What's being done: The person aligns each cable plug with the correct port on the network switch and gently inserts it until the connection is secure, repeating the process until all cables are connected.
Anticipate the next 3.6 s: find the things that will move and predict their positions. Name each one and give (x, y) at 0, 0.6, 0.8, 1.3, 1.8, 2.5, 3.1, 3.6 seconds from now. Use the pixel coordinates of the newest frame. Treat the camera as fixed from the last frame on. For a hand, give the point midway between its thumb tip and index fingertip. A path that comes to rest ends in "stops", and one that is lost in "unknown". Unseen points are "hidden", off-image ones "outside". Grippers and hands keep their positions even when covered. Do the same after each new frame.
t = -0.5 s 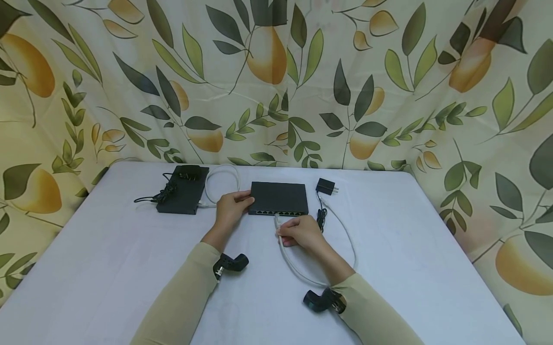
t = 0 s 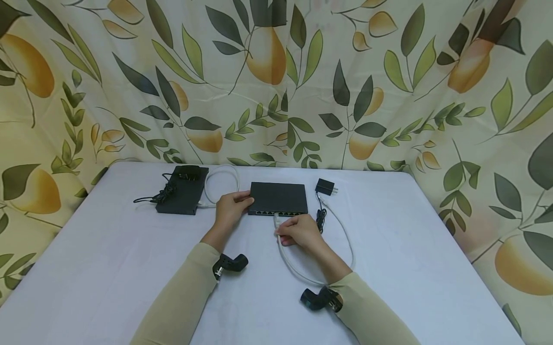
left hand: (262, 196) (262, 196) (262, 196) (263, 196) (260, 195) (267, 184) stops

